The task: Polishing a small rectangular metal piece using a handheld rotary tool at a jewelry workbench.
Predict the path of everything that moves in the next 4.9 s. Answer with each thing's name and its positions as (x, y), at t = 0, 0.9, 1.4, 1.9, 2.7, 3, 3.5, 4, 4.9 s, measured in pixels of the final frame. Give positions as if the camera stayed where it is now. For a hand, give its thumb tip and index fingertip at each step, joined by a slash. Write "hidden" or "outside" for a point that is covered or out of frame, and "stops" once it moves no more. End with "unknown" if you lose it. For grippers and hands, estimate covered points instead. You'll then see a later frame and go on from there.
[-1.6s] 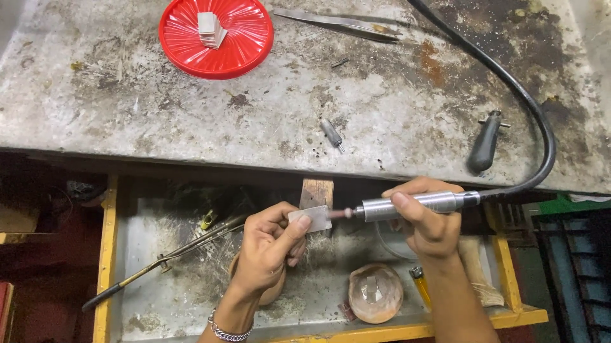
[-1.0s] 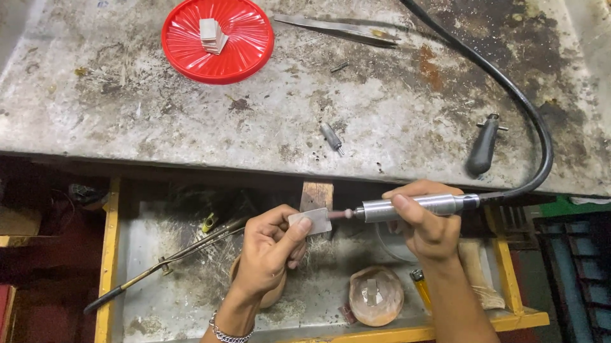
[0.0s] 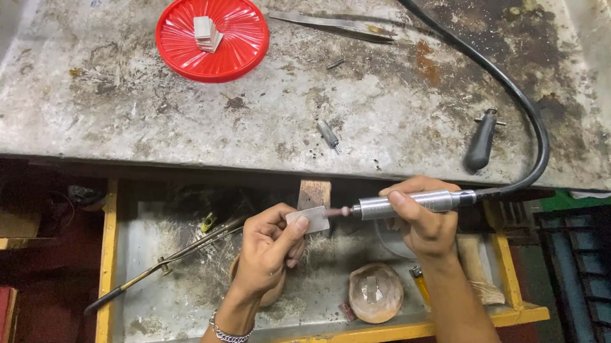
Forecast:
silver rotary tool handpiece: (408, 204) (421, 204) (410, 204) (409, 204) (409, 203) (414, 205) (409, 206) (408, 206) (420, 210)
right hand: (394, 197)/(383, 195) (411, 195)/(397, 192) (396, 197)/(386, 194) (395, 198)/(386, 196) (397, 196)/(386, 192) (403, 199)/(392, 194) (396, 201)/(383, 196) (394, 198)/(382, 195) (415, 203)/(399, 213)

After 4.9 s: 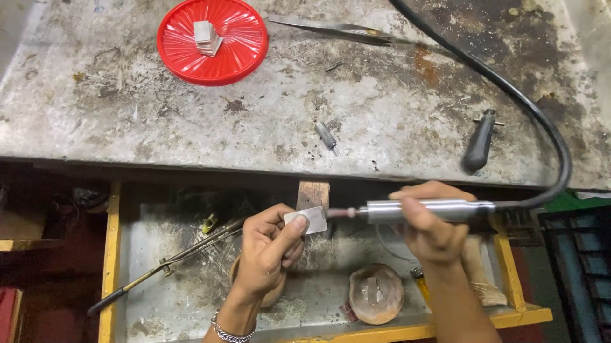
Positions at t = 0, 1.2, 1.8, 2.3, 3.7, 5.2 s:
silver rotary tool handpiece: (418, 211) (405, 208) (396, 248) (372, 267) (364, 272) (362, 275)
left hand: (302, 219)/(302, 235) (302, 221)/(302, 236) (299, 219)/(310, 244) (302, 222)/(312, 227) stops
right hand: (414, 204)/(397, 214) (392, 202)/(382, 198) (366, 258)/(385, 232) (349, 261)/(360, 245) (340, 269)/(351, 252) (340, 266)/(351, 254)

